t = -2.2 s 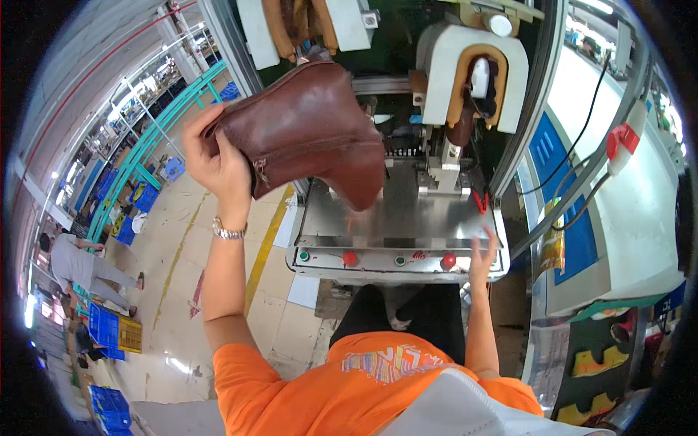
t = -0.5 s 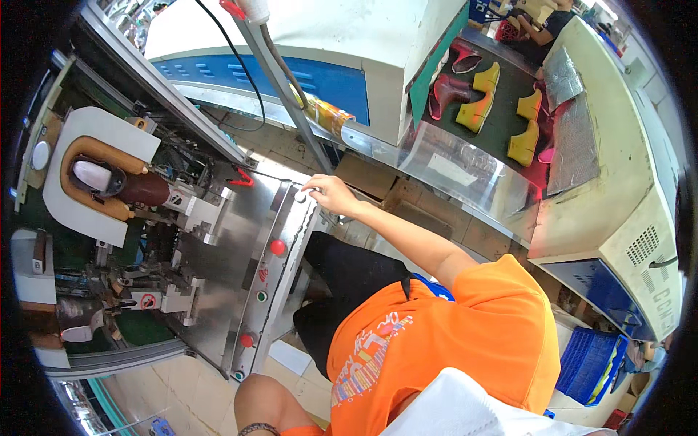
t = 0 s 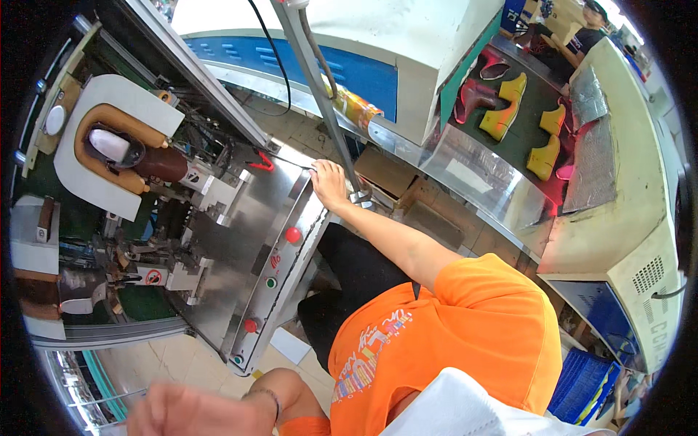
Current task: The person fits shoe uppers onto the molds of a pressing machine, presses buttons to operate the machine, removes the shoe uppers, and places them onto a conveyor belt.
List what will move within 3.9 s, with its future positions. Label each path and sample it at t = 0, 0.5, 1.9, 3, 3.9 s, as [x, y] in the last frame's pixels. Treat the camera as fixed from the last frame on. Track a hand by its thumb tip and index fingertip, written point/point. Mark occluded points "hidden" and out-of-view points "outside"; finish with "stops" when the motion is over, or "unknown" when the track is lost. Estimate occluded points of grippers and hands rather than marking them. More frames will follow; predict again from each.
brown leather boot upper: hidden hidden [503, 168] [521, 126] [442, 156]
left hand: outside [139, 327]/[69, 280] [313, 197]/[313, 199] [290, 265]/[270, 251] [326, 220]/[323, 206]
right hand: [311, 173]/[314, 166] [307, 166]/[310, 158] [315, 174]/[317, 165] [505, 166]/[512, 155] [495, 126]/[498, 133]

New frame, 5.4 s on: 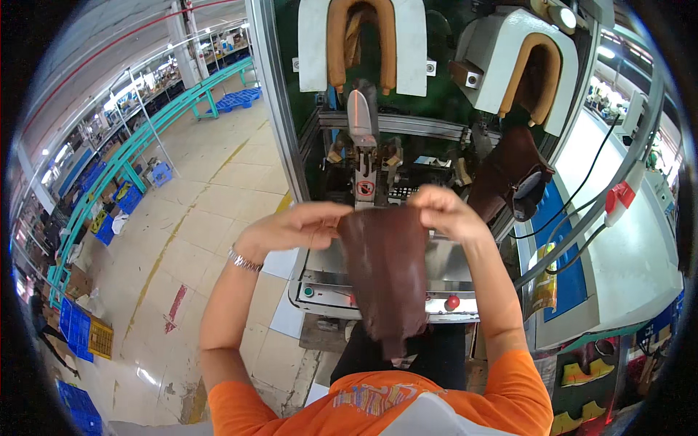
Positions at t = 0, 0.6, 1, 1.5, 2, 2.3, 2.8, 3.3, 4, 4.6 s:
brown leather boot upper: [385, 270] [360, 136] [363, 130] [355, 134] [359, 136] [363, 131] [362, 127] [359, 116] stops
left hand: [338, 238]/[357, 217] [346, 110]/[339, 102] [344, 97]/[345, 85] [341, 136]/[346, 116] [336, 152]/[353, 133] [338, 170]/[359, 147] [322, 174]/[343, 146] [351, 178]/[364, 157] [357, 161]/[364, 153] [365, 170]/[371, 158]
right hand: [419, 219]/[413, 213] [393, 108]/[392, 104] [396, 96]/[398, 94] [408, 157]/[398, 167] [381, 183]/[370, 178] [382, 178]/[377, 176] [387, 180]/[378, 178] [383, 165]/[375, 166] [384, 162]/[375, 166] [381, 168]/[373, 171]

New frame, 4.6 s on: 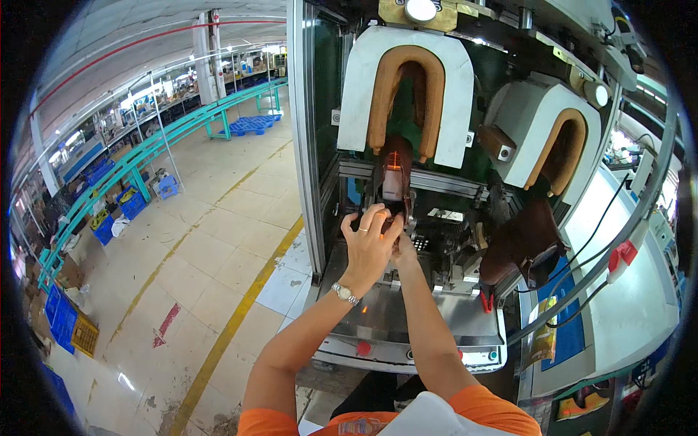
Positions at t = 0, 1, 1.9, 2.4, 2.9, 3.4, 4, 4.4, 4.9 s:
brown leather boot upper: [520, 242] [520, 242] [553, 261] [493, 334] [513, 377] [507, 382] [497, 388] [508, 387] [580, 432]
brown leather boot upper: [394, 180] [386, 193] stops
left hand: [390, 231]/[398, 220] [309, 338]/[290, 322] [513, 341]/[492, 297] [463, 363]/[475, 339] [473, 397]/[487, 373] [503, 360]/[510, 357] [494, 373]/[488, 371] [510, 350]/[506, 353] [458, 355]/[455, 360]
right hand: [397, 221]/[389, 223] [557, 296]/[557, 293] [555, 289]/[559, 271] [510, 414]/[524, 378] [546, 383]/[539, 374] [508, 379]/[505, 375] [500, 380]/[496, 377] [494, 422]/[496, 412] outside

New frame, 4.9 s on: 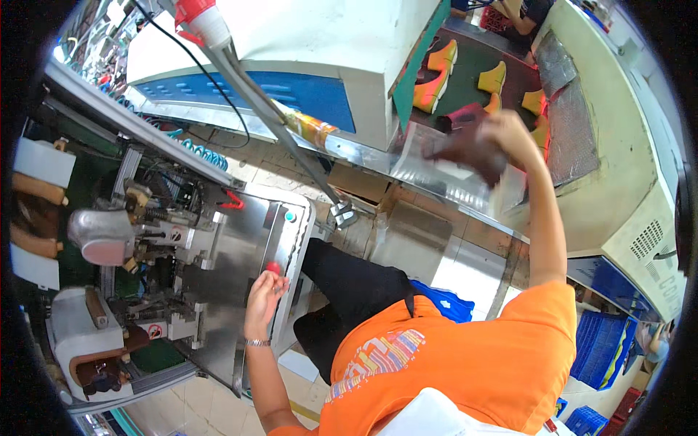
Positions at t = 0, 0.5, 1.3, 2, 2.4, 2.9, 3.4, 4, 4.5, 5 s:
brown leather boot upper: [471, 150] [449, 67] stops
brown leather boot upper: [462, 117] [476, 129] [381, 250] [283, 327] [159, 246] [135, 227] [123, 227] [126, 214] [130, 208] [131, 204]
left hand: [269, 276]/[274, 281] [274, 305]/[279, 307] [316, 235]/[343, 212] [250, 339]/[249, 335] [121, 292]/[115, 275] [105, 265]/[94, 267] [154, 280]/[130, 262] [182, 263]/[148, 240] [187, 266]/[152, 241] [193, 262]/[151, 242]
right hand: [484, 133]/[487, 132] [488, 138]/[497, 135] [394, 192]/[379, 190] [263, 282]/[261, 271] [108, 210]/[108, 210] [113, 192]/[118, 195] [180, 227]/[171, 232] [182, 232]/[183, 242] [181, 232]/[182, 226] [184, 216]/[186, 219]

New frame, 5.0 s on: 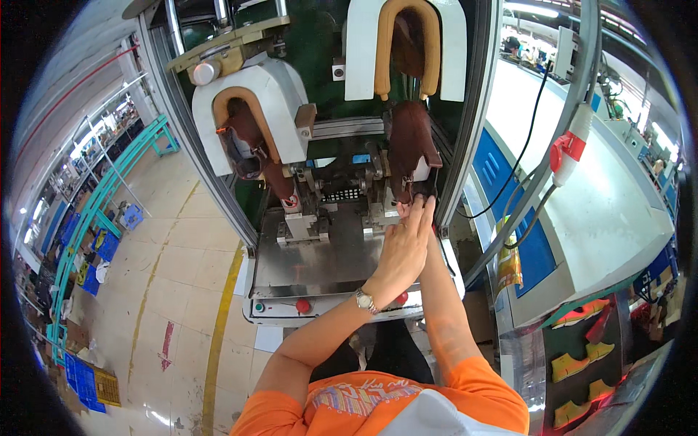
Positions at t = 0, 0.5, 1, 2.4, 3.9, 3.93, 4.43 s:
brown leather boot upper: [251, 147] [251, 147] [251, 147] [251, 147] [550, 351] [558, 354] [570, 328]
left hand: [418, 240]/[429, 200] [417, 243]/[434, 205] [417, 218]/[426, 193] [242, 156]/[236, 146] [366, 346]/[377, 333] [366, 345]/[377, 331] [380, 341]/[387, 331]
right hand: [410, 199]/[408, 202] [447, 260]/[458, 251] [448, 288]/[466, 276] [457, 281]/[464, 276] [567, 339]/[569, 335] [576, 337]/[578, 335] [513, 352]/[515, 346]

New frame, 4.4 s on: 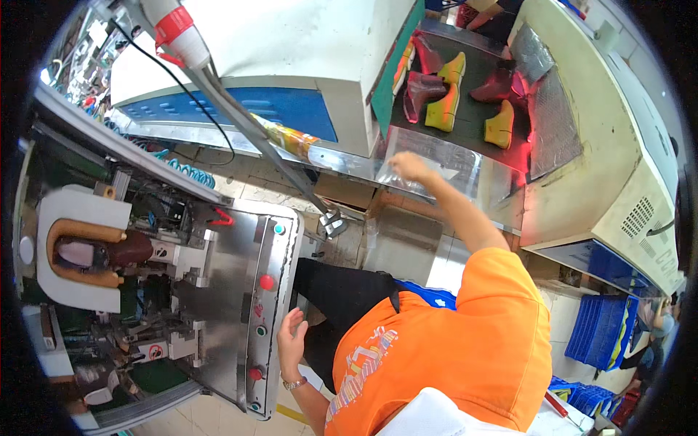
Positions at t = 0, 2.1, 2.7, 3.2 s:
brown leather boot upper: [495, 87] hidden [297, 216] [222, 337]
left hand: [306, 324]/[299, 311] [377, 55]/[371, 32] [254, 197]/[271, 192] [191, 317]/[212, 304]
right hand: [394, 170]/[389, 165] [479, 102]/[480, 93] [357, 212]/[349, 201] [310, 282]/[293, 291]

